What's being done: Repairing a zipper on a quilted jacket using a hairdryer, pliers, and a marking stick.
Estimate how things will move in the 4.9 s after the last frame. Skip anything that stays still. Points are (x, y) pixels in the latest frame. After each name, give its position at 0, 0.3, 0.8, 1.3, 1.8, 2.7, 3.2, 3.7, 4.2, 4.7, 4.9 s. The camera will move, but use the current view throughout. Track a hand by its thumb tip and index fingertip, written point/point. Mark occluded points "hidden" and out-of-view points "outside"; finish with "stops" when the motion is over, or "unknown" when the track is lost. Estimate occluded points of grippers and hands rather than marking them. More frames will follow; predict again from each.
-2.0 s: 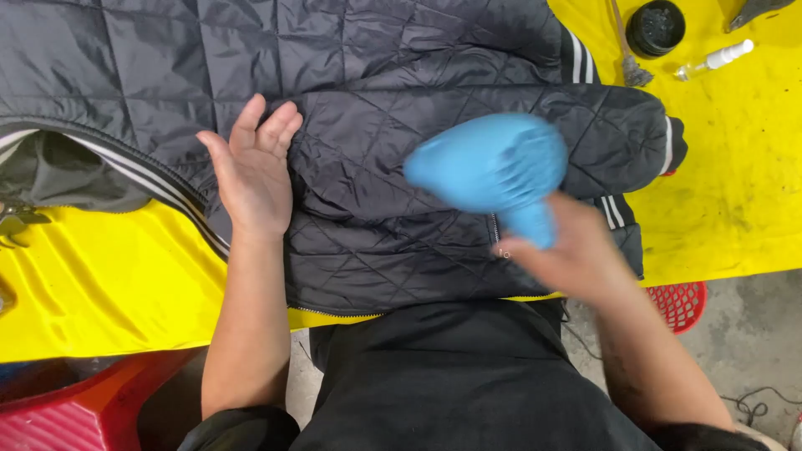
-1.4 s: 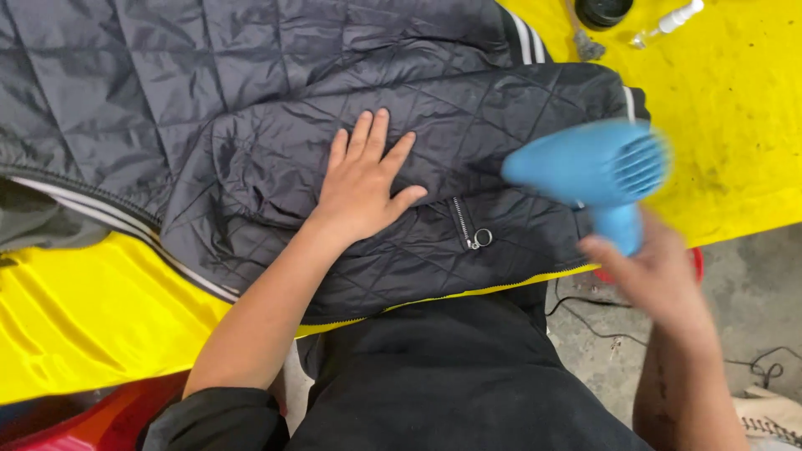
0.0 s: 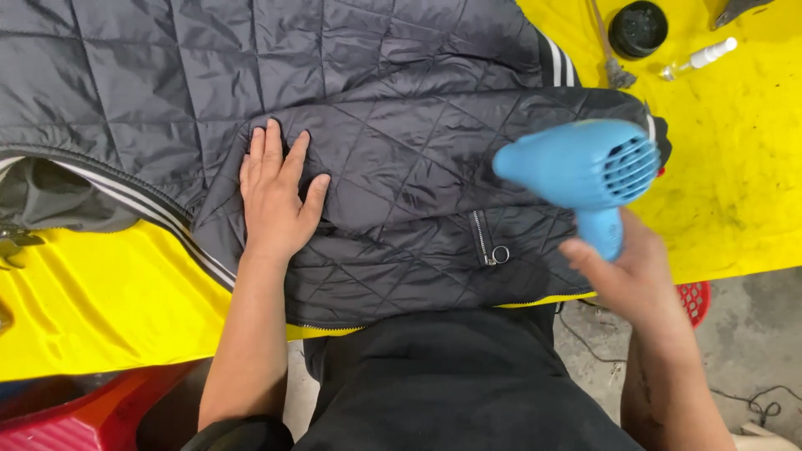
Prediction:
blue hairdryer: (586, 168) (420, 227) (764, 150) (707, 151) (700, 156) stops
dark quilted jacket: (338, 138) (333, 136) (318, 138) (331, 123) (333, 123) (338, 133) (340, 128) (329, 130) (315, 133) (312, 141) (305, 141)
left hand: (324, 175)/(305, 136) (319, 175)/(305, 136) (431, 169)/(407, 112) (513, 193)/(510, 133) (509, 197)/(506, 144) (495, 191)/(502, 128) (486, 190)/(475, 134) (431, 193)/(414, 129) (403, 183)/(380, 121) (347, 185)/(315, 134) (326, 177)/(286, 130)
right hand: (571, 245)/(588, 235) (450, 304)/(464, 273) (709, 200)/(747, 213) (679, 184)/(760, 160) (529, 156)/(575, 96) (500, 152)/(540, 92) (500, 153)/(546, 93) (457, 180)/(479, 125) (405, 197)/(420, 136) (356, 187)/(365, 119) (345, 177)/(365, 104)

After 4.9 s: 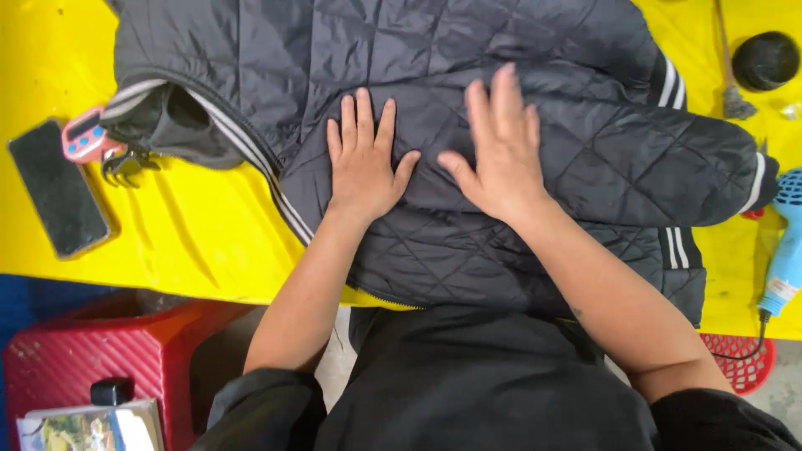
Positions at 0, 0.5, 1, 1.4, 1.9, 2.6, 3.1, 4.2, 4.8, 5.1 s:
dark quilted jacket: (407, 113) (401, 113) (409, 94) (418, 102) (444, 101) (445, 103) (435, 101) (437, 100) (423, 108) (415, 118)
left hand: (417, 151)/(390, 100) (410, 149)/(390, 90) (448, 155)/(442, 108) (504, 171)/(511, 108) (544, 198)/(552, 146) (543, 203)/(544, 148) (529, 200)/(535, 150) (524, 207)/(539, 153) (497, 243)/(492, 176) (426, 134)/(381, 68)
right hand: (439, 153)/(475, 86) (426, 166)/(437, 112) (480, 144)/(502, 81) (518, 170)/(541, 120) (574, 167)/(646, 109) (546, 173)/(562, 129) (536, 182)/(557, 137) (531, 191)/(565, 143) (632, 171)/(684, 139) (627, 175)/(675, 139)

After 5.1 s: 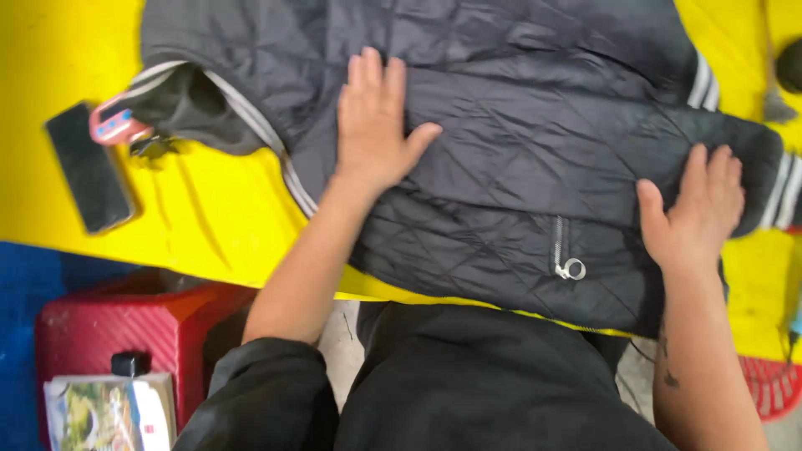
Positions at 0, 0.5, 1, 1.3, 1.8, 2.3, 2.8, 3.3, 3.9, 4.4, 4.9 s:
dark quilted jacket: (426, 113) (417, 108) (423, 110) (426, 112) (458, 112) (487, 115) (487, 110) (458, 100) (446, 83) (441, 85) (440, 86)
wooden marking stick with grey cloth tip: (769, 65) (769, 65) (769, 65) (769, 65) (769, 65) (769, 65) (769, 65) (746, 57) outside outside outside
left hand: (437, 129)/(394, 61) (427, 152)/(397, 93) (527, 143)/(503, 69) (590, 264)/(595, 186) (554, 229)/(563, 160) (550, 226)/(557, 159) (517, 204)/(514, 134) (519, 205)/(513, 133) (504, 197)/(521, 142) (500, 192)/(523, 146) (500, 191)/(523, 145)
right hand: (645, 182)/(700, 147) (643, 182)/(699, 147) (650, 182)/(705, 149) (654, 179)/(708, 146) (563, 201)/(618, 150) (613, 197)/(706, 148) (678, 179)/(725, 152) (742, 100)/(762, 88) outside outside outside

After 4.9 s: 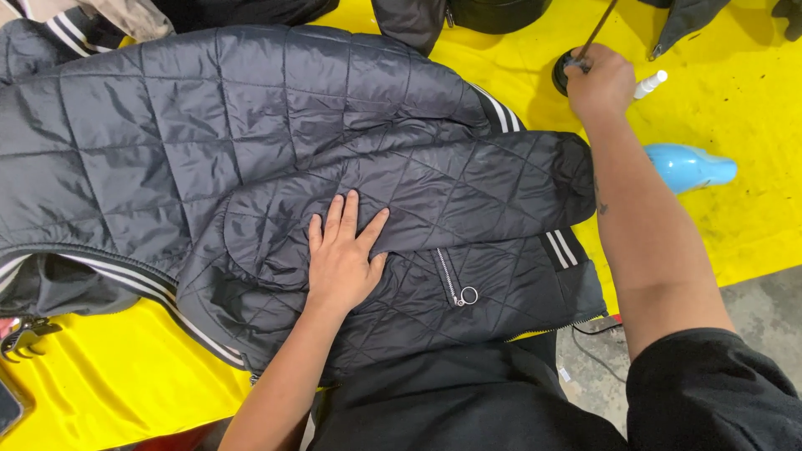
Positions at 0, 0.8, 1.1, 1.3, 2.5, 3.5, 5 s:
wooden marking stick with grey cloth tip: (595, 34) (498, 203) (574, 190) (566, 183) (581, 158) (494, 178) (641, 170)
left hand: (384, 253)/(385, 210) (437, 243)/(417, 197) (433, 230)/(423, 188) (433, 230)/(423, 188) unknown
right hand: (570, 64)/(577, 56) (447, 233)/(449, 222) (533, 211)/(536, 203) (515, 207)/(517, 197) (535, 196)/(541, 186) (455, 203)/(461, 192) (556, 174)/(563, 168)

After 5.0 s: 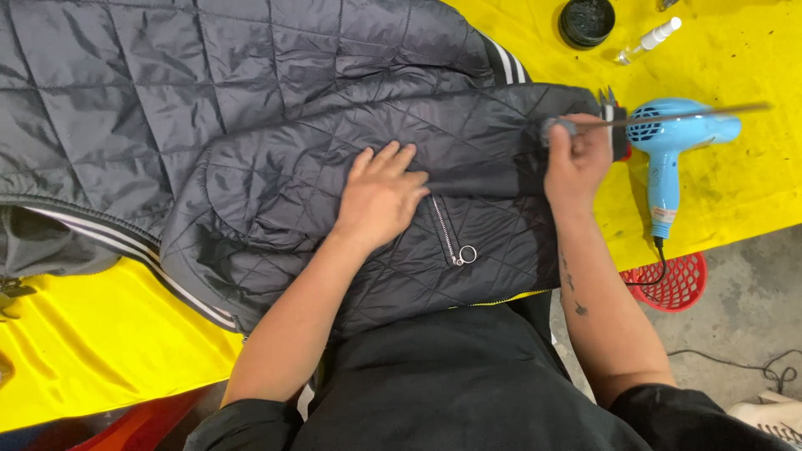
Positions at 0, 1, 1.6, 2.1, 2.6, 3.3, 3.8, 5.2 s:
wooden marking stick with grey cloth tip: (652, 119) (554, 120) stops
red-handled snip pliers: (624, 150) (624, 150) (601, 122) (601, 107) (424, 143) (436, 126) (469, 128) (465, 120)
left hand: (426, 193)/(423, 178) (477, 227)/(475, 183) (396, 139)/(392, 124) (378, 110)/(381, 95) (370, 111)/(382, 106) (416, 136)/(419, 124) (407, 127)/(410, 124) (397, 115)/(400, 120)
right hand: (561, 127)/(569, 120) (563, 155)/(592, 128) (588, 130)/(604, 112) (592, 108)/(601, 101) (390, 161)/(405, 120) (429, 129)/(429, 128) (444, 130)/(453, 144) (453, 112)/(447, 113)

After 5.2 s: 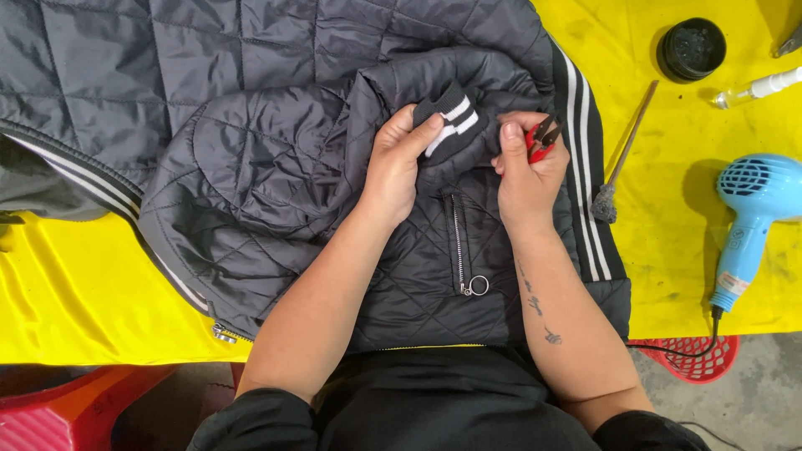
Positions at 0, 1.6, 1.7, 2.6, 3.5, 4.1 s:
dark quilted jacket: (313, 138) (307, 185) (302, 175) (287, 148) (287, 133) (276, 143)
red-handled snip pliers: (540, 140) (526, 142) (534, 134) (588, 211) (464, 111) (446, 139)
left hand: (441, 113)/(444, 119) (128, 203)/(49, 180) (323, 215)/(238, 164) (398, 176)/(369, 102) (416, 164)/(392, 115) (396, 129)/(390, 137)
right hand: (510, 123)/(501, 123) (508, 118)/(507, 125) (515, 110)/(511, 118) (551, 202)/(559, 192) (428, 120)/(434, 109) (417, 156)/(440, 126)

